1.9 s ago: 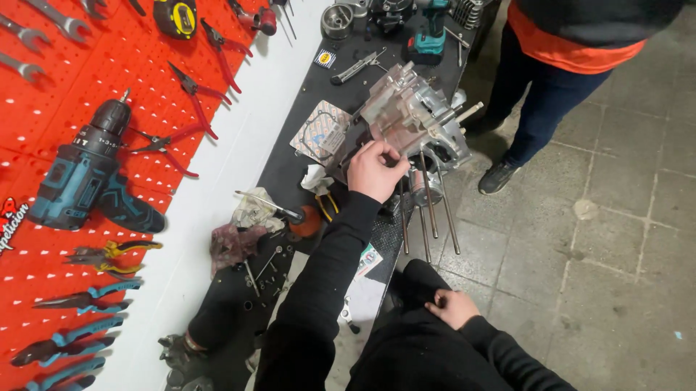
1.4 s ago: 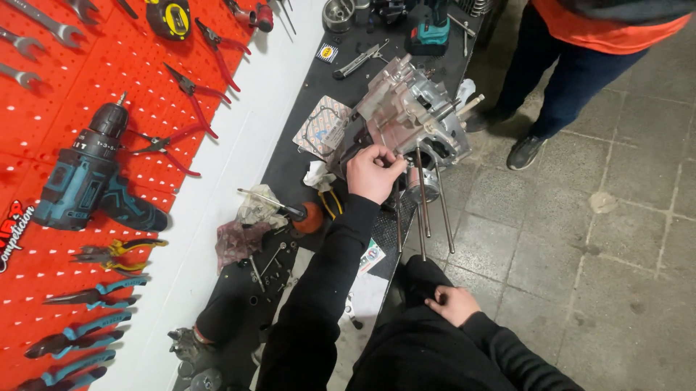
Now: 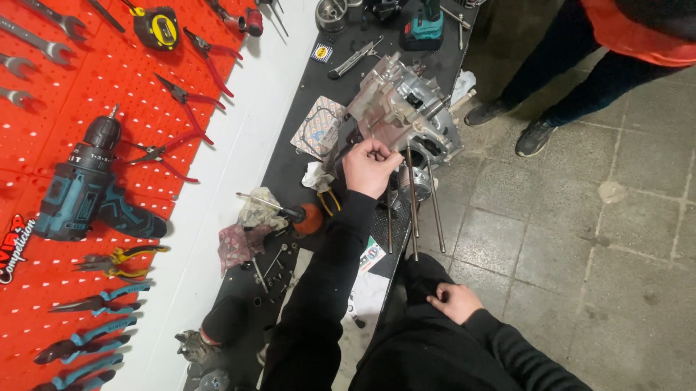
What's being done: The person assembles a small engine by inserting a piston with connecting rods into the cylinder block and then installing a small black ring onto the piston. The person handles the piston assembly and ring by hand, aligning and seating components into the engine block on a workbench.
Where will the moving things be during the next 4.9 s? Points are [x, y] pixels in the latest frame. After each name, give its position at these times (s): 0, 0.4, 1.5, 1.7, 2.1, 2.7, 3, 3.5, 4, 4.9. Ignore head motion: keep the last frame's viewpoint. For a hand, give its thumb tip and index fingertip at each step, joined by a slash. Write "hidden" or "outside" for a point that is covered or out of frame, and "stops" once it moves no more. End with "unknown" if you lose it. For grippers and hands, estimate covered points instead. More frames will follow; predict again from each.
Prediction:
silver engine block with long studs: [402, 113] [401, 112] [402, 109] [402, 110] [402, 112] [400, 108] [402, 118] [403, 125] stops
left hand: [399, 152]/[389, 156] [402, 148]/[383, 151] [401, 148]/[379, 147] [401, 148]/[379, 146] [408, 142]/[383, 141] [418, 133]/[380, 135] [355, 171]/[360, 178] [373, 289]/[363, 272] [376, 296]/[367, 277] [378, 301]/[372, 287]
right hand: [429, 299]/[443, 301] [430, 298]/[444, 300] [431, 297]/[446, 298] [432, 298]/[447, 300] [433, 298]/[448, 300] [433, 294]/[446, 296] [478, 212]/[474, 208] [429, 147]/[455, 144] [454, 169]/[454, 143] [453, 159]/[460, 154]

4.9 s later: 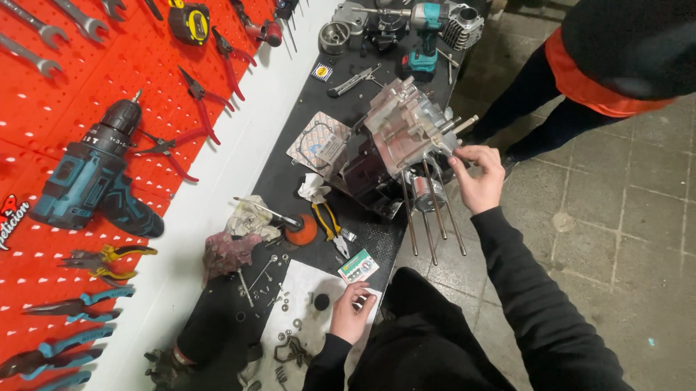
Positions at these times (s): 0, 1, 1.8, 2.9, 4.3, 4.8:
left hand: [374, 298]/[367, 285] [378, 299]/[372, 287] [380, 301]/[375, 289] [379, 301]/[374, 290] [404, 173]/[391, 163] [402, 171]/[384, 165]
right hand: [452, 159]/[458, 155] [451, 177]/[459, 147] [448, 168]/[458, 162] [451, 173]/[459, 173] [415, 316]/[418, 309] [414, 317]/[417, 310]

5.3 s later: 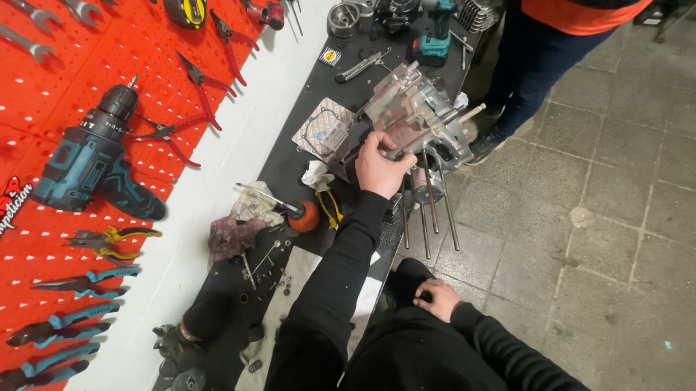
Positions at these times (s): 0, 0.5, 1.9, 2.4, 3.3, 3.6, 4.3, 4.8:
left hand: [411, 156]/[391, 149] [409, 155]/[385, 147] [408, 152]/[401, 142] [402, 161]/[395, 149] [395, 167]/[388, 157] [397, 177]/[388, 159] [396, 169]/[387, 155] [394, 165]/[385, 165]

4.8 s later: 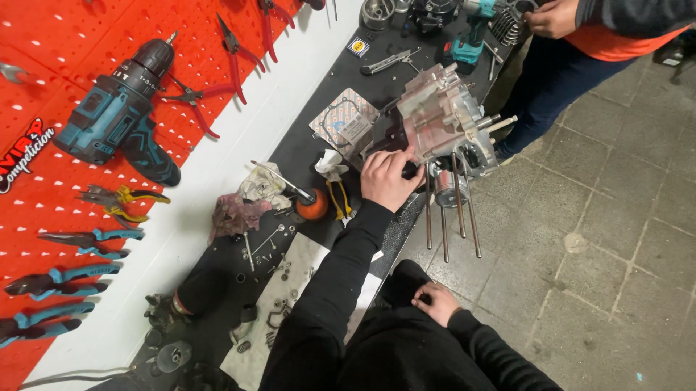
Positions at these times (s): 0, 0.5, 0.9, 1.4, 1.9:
left hand: [419, 163]/[410, 161] [421, 167]/[412, 160] [424, 174]/[418, 153] [422, 178]/[421, 153] [426, 193]/[416, 166]
right hand: [414, 302]/[419, 297] [413, 302]/[418, 296] [413, 300]/[417, 295] [415, 299]/[420, 294] [434, 308]/[432, 301]

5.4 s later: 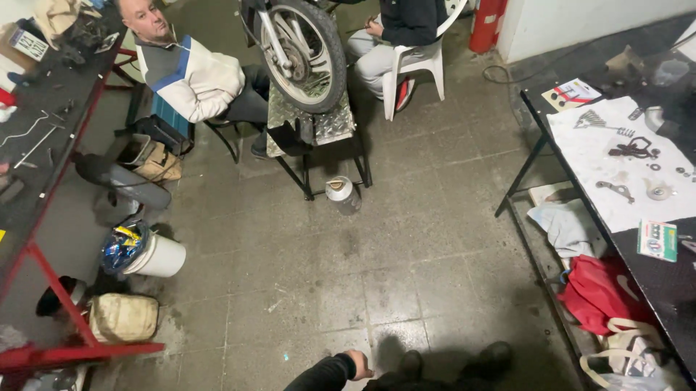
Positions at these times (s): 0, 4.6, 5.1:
left hand: [376, 374]/[361, 371] [468, 321]/[460, 318] [438, 303]/[433, 301]

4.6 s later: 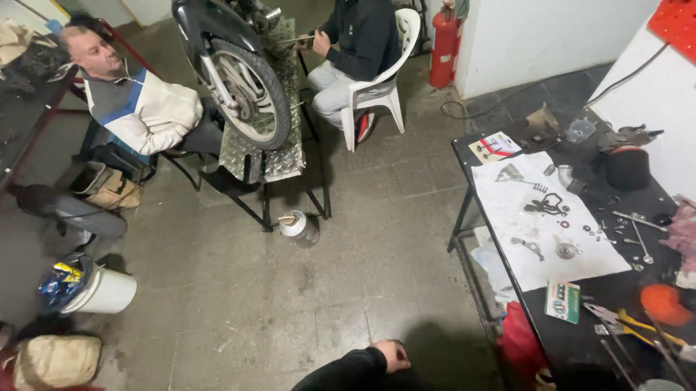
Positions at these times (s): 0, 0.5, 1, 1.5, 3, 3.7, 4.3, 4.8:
left hand: [410, 364]/[405, 359] [386, 342]/[383, 338] [371, 335]/[368, 330] [363, 342]/[361, 338] unknown

